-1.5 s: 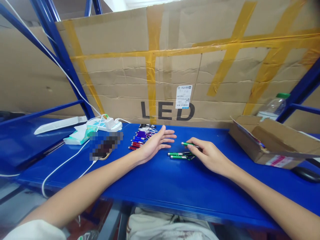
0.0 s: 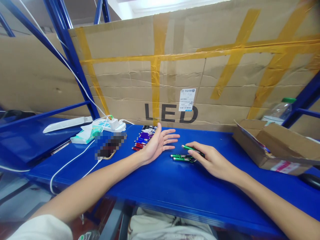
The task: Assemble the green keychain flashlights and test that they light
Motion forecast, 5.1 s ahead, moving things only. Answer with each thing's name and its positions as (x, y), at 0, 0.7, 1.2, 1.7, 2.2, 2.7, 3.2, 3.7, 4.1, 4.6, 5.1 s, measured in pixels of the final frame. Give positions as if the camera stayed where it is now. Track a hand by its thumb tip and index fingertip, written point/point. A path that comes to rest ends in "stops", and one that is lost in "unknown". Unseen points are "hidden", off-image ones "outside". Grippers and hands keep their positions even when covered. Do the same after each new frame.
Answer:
green keychain flashlight: (190, 149) (189, 150) (188, 150) (188, 151) (185, 172) stops
green keychain flashlight: (182, 159) (182, 159) (182, 159) (182, 159) (182, 159) (184, 160) (192, 146) (192, 149) (190, 149) (191, 153) (189, 154)
right hand: (188, 151)/(183, 150) (189, 151)/(181, 150) (188, 152)/(180, 150) (188, 153)/(181, 150) (183, 162)/(183, 165) (184, 161)/(184, 161) (189, 148)/(188, 152) (189, 150)/(187, 150) (189, 151)/(183, 151) (188, 154)/(183, 156) (187, 156)/(182, 157)

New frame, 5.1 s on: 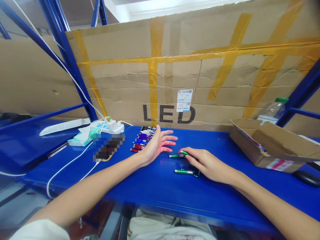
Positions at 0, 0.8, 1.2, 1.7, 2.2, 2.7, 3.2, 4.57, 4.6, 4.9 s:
green keychain flashlight: (186, 154) (188, 152) (188, 153) (188, 153) (186, 154) (185, 155) (184, 156) (185, 155) (185, 155) (182, 162)
right hand: (185, 156)/(180, 158) (186, 154)/(180, 155) (186, 155)/(178, 154) (184, 155)/(177, 152) (185, 157)/(176, 155) (184, 158)/(175, 155) (184, 159)/(177, 158) (183, 158)/(178, 155) (183, 158)/(178, 153) (182, 163)/(181, 165)

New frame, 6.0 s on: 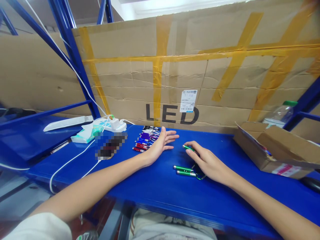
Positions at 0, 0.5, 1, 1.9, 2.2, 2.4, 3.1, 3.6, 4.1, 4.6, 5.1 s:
green keychain flashlight: (190, 149) (187, 155) (188, 154) (188, 151) (187, 154) (188, 155) (187, 154) (189, 155) (189, 153) (186, 156) (183, 160)
left hand: (164, 125)/(179, 132) (161, 124)/(175, 129) (161, 124)/(176, 129) (162, 123)/(176, 128) (159, 122)/(176, 127) (161, 122)/(177, 129) (160, 122)/(178, 130) (161, 122)/(179, 131) (162, 122)/(179, 130) (164, 123)/(180, 131) (177, 136)/(179, 138)
right hand: (187, 149)/(185, 150) (185, 156)/(182, 158) (186, 156)/(182, 158) (187, 154)/(179, 149) (187, 157)/(178, 152) (187, 157)/(178, 153) (188, 157)/(179, 152) (188, 157)/(179, 151) (188, 157)/(180, 150) (186, 160)/(178, 155) (184, 161)/(176, 158)

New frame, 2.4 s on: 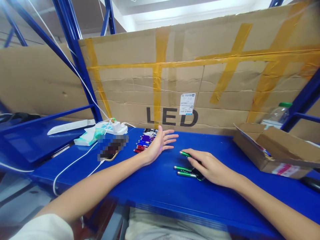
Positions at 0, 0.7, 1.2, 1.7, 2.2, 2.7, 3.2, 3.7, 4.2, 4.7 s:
green keychain flashlight: (186, 174) (186, 174) (186, 174) (186, 174) (186, 174) (186, 174) (181, 170) (177, 161) stops
green keychain flashlight: (183, 169) (183, 169) (183, 169) (183, 169) (183, 169) (183, 169) (180, 165) (177, 159) stops
green keychain flashlight: (187, 155) (187, 154) (189, 155) (189, 154) (187, 157) (183, 161) (181, 161) (179, 157) stops
left hand: (161, 124)/(177, 130) (161, 123)/(178, 131) (161, 124)/(179, 133) (162, 124)/(178, 132) (164, 124)/(180, 133) (177, 137)/(179, 139) (190, 177)/(181, 159) (180, 164)/(181, 156) stops
right hand: (187, 158)/(178, 154) (187, 158)/(179, 153) (188, 158)/(179, 152) (188, 158)/(180, 151) (186, 160)/(178, 156) (185, 162)/(177, 160) (186, 160)/(182, 160) (186, 165)/(185, 158) (191, 162)/(190, 159) (192, 159)/(192, 160)

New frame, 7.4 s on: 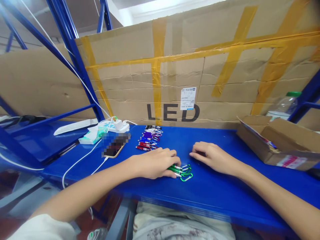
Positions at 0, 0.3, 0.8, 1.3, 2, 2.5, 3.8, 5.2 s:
green keychain flashlight: (174, 172) (146, 167) (138, 158) stops
green keychain flashlight: (174, 169) (147, 165) (139, 156) (139, 154) stops
green keychain flashlight: (175, 167) (148, 163) (140, 154) (141, 153) stops
left hand: (176, 178)/(177, 169) (150, 170)/(154, 163) (143, 159)/(146, 154) (167, 155)/(171, 147) (186, 158)/(187, 150) stops
right hand: (190, 153)/(197, 158) (189, 154)/(196, 160) (189, 153)/(197, 159) (191, 149)/(192, 151) (192, 131)/(194, 133) (193, 130)/(197, 132) (192, 133)/(196, 135) (193, 132)/(195, 134)

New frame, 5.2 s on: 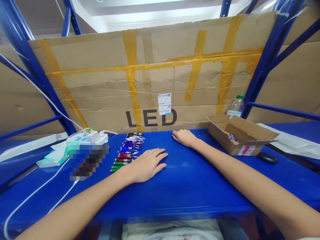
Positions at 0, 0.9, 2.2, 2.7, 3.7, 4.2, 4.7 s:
green keychain flashlight: (118, 170) (118, 170) hidden (118, 171) (132, 183) (167, 159) (165, 157)
green keychain flashlight: (119, 167) (119, 167) hidden (120, 167) (133, 179) (169, 156) (167, 155)
green keychain flashlight: (121, 163) (121, 163) hidden (121, 165) (134, 175) (171, 155) (172, 153)
left hand: (166, 165)/(169, 155) (167, 166)/(168, 155) (158, 165)/(158, 162) (121, 172)/(124, 163) (129, 185)/(133, 177) (168, 160)/(166, 155) (166, 159)/(163, 153)
right hand: (173, 135)/(175, 136) (173, 136)/(176, 137) (174, 140)/(179, 142) (176, 140)/(180, 143) (175, 140)/(180, 143) (175, 140)/(180, 142) (176, 144)/(182, 146)

